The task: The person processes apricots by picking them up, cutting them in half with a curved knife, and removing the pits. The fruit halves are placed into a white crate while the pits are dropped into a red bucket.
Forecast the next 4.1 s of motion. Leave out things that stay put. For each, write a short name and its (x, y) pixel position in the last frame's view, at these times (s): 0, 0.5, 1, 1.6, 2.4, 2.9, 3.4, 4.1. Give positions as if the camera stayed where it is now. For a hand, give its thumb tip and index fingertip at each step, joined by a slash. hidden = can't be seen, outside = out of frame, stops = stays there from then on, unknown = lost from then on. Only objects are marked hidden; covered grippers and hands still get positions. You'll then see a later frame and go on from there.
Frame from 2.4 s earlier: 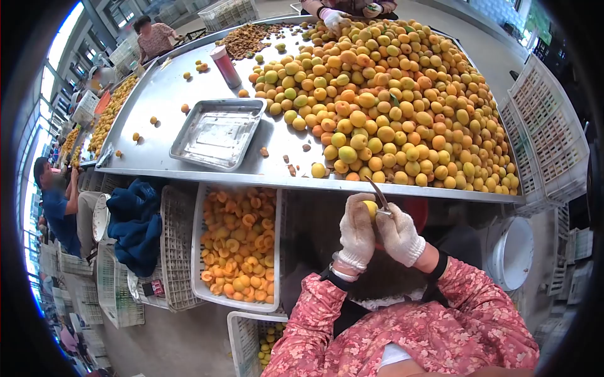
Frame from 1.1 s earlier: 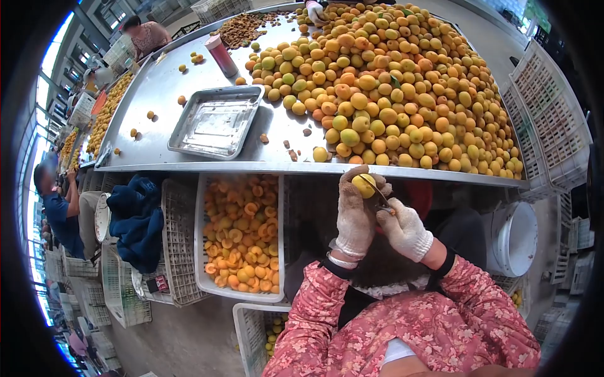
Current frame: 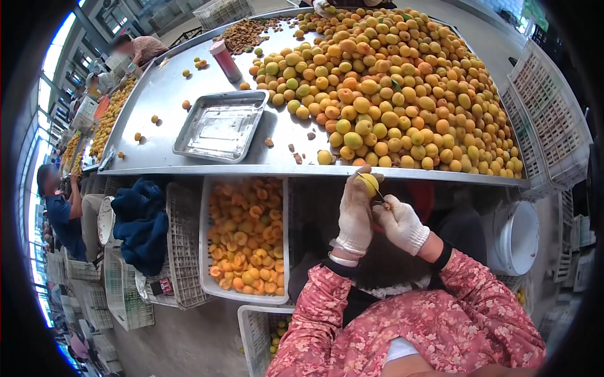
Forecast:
curved knife with red handle: (383, 200) (380, 201) (379, 202) (379, 208) (382, 202) (392, 204) (401, 206) (405, 204)
yellow apricot: (368, 185) (363, 187) (363, 188) (369, 194) (373, 196) (394, 198) (392, 197) (389, 189)
left hand: (346, 178)/(372, 172) (354, 183)/(359, 167) (355, 188)/(365, 173) (348, 184)/(377, 183) (377, 194)/(378, 185) (400, 203)/(400, 183) (395, 203)/(397, 184) (389, 202)/(388, 181)
right hand: (374, 213)/(374, 199) (372, 214)/(374, 211) (370, 214)/(372, 208) (370, 215)/(372, 205) (380, 214)/(377, 223) (396, 215)/(403, 186) (391, 213)/(391, 188) (392, 216)/(392, 189)

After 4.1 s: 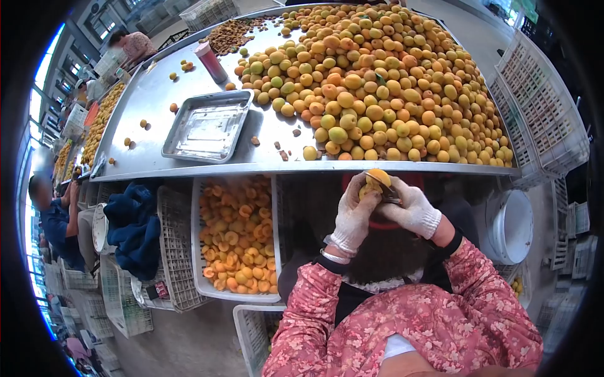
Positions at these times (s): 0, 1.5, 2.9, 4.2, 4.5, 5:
curved knife with red handle: (391, 196) (440, 164) (389, 154) (412, 163) (417, 167) (389, 200)
yellow apricot: (375, 182) (353, 192) (382, 216) (392, 225) (394, 222) (384, 212)
left hand: (375, 194)/(373, 174) (358, 197)/(355, 177) (390, 227)/(387, 207) (399, 236)/(391, 216) (398, 233)/(392, 214) (389, 228)/(383, 203)
right hand: (378, 208)/(377, 182) (438, 142)/(425, 150) (365, 163)/(367, 172) (404, 157)/(400, 175) (411, 156)/(410, 173) (377, 221)/(386, 203)

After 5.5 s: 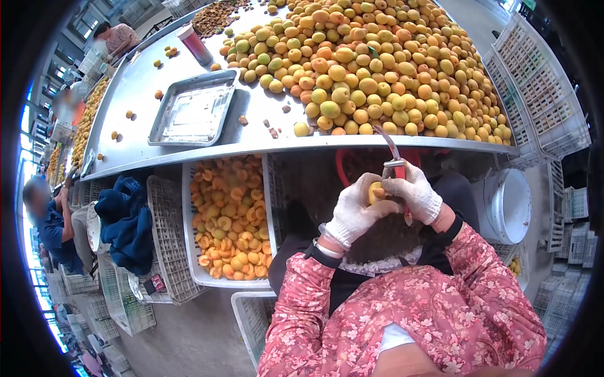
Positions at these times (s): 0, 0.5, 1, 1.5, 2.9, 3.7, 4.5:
curved knife with red handle: (397, 164) (387, 173) (386, 181) (397, 172) (353, 92) (385, 156) (373, 163)
golden yellow apricot: hidden hidden hidden hidden (343, 113) (363, 158) (357, 171)
left hand: (396, 207)/(384, 185) (388, 197)/(377, 187) (373, 183)/(368, 178) (374, 188)/(368, 181) (347, 139)/(322, 117) (361, 159)/(365, 145) (357, 168)/(360, 161)
right hand: (382, 185)/(384, 176) (385, 191)/(381, 178) (373, 207)/(369, 178) (383, 195)/(381, 184) (348, 97)/(360, 113) (381, 168)/(382, 162) (369, 166)/(370, 183)

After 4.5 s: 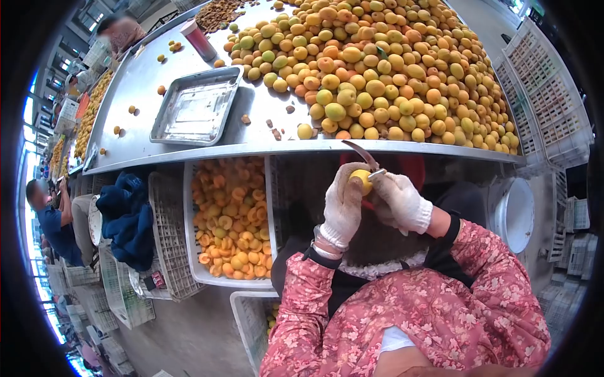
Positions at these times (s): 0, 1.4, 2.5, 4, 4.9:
curved knife with red handle: (377, 172) (375, 187) (365, 187) (367, 181) (358, 157)
golden yellow apricot: (361, 181) (349, 172) (343, 171) (342, 167) (344, 160)
left hand: (360, 178)/(364, 169) (336, 173)/(356, 156) (326, 171)/(348, 154) (323, 164)/(354, 165) (351, 159)/(350, 147)
right hand: (373, 176)/(373, 192) (367, 199)/(374, 193) (356, 202)/(360, 195) (360, 191)/(365, 188) (367, 179)/(358, 163)

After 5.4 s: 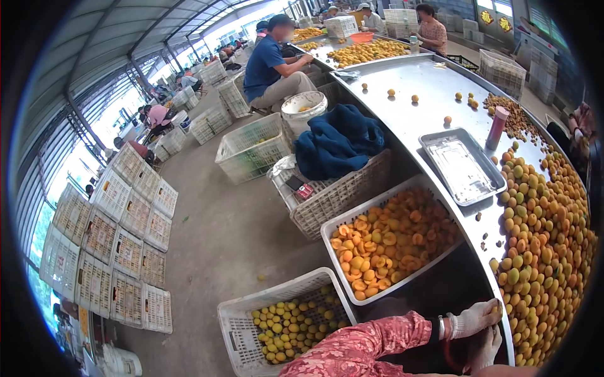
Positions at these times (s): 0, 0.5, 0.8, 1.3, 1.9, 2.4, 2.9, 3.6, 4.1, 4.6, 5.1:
curved knife with red handle: (502, 312) (503, 313) (506, 308) (520, 316) (540, 323) (548, 321) (547, 319) (532, 327) (528, 334) (522, 326) (527, 311)
golden yellow apricot: (496, 308) (504, 311) (505, 298) (514, 301) (512, 308) (503, 325) (500, 325) (488, 340) (488, 339) (477, 342) (450, 234)
left hand: (502, 315)/(502, 310) (506, 317)/(511, 309) (505, 305)/(512, 296) (510, 305)/(517, 292) (516, 306)/(520, 295) (504, 334)/(510, 322) (503, 334)/(508, 324) (488, 347)/(498, 336) (498, 330)/(499, 336) (493, 335)/(487, 343) (442, 233)/(460, 238)
right hand: (488, 327)/(487, 318) (499, 326)/(512, 307) (498, 315)/(507, 292) (513, 314)/(515, 302) (533, 316)/(536, 308) (547, 310)/(550, 301) (542, 307)/(547, 301) (535, 314)/(532, 318) (540, 319)/(532, 329) (515, 318)/(514, 315) (520, 305)/(520, 304)

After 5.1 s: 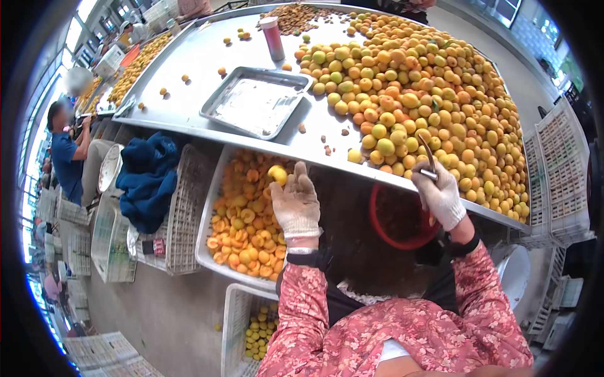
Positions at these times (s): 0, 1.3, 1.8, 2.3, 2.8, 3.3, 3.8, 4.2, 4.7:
curved knife with red handle: (431, 173) (419, 195) (470, 193) (427, 211) (420, 215) (420, 226) (415, 227) (410, 223) (407, 221)
orange apricot: hidden (397, 191) (409, 201) (409, 208) (407, 214) (402, 207) (403, 204) stops
left hand: (270, 182)/(291, 170) (391, 188)/(398, 180) (406, 198)/(412, 189) (411, 206)/(413, 197) (412, 212)/(410, 206) (391, 201)/(407, 194) (398, 206)/(406, 191) (403, 203)/(405, 187) (385, 192)/(401, 183)
right hand: (416, 175)/(415, 173) (403, 203)/(405, 188) (475, 187)/(451, 196) (420, 218)/(421, 215) (413, 220)/(413, 222) (412, 232)/(410, 230) (406, 235)/(408, 230) (399, 230)/(407, 224) (397, 228)/(407, 221)

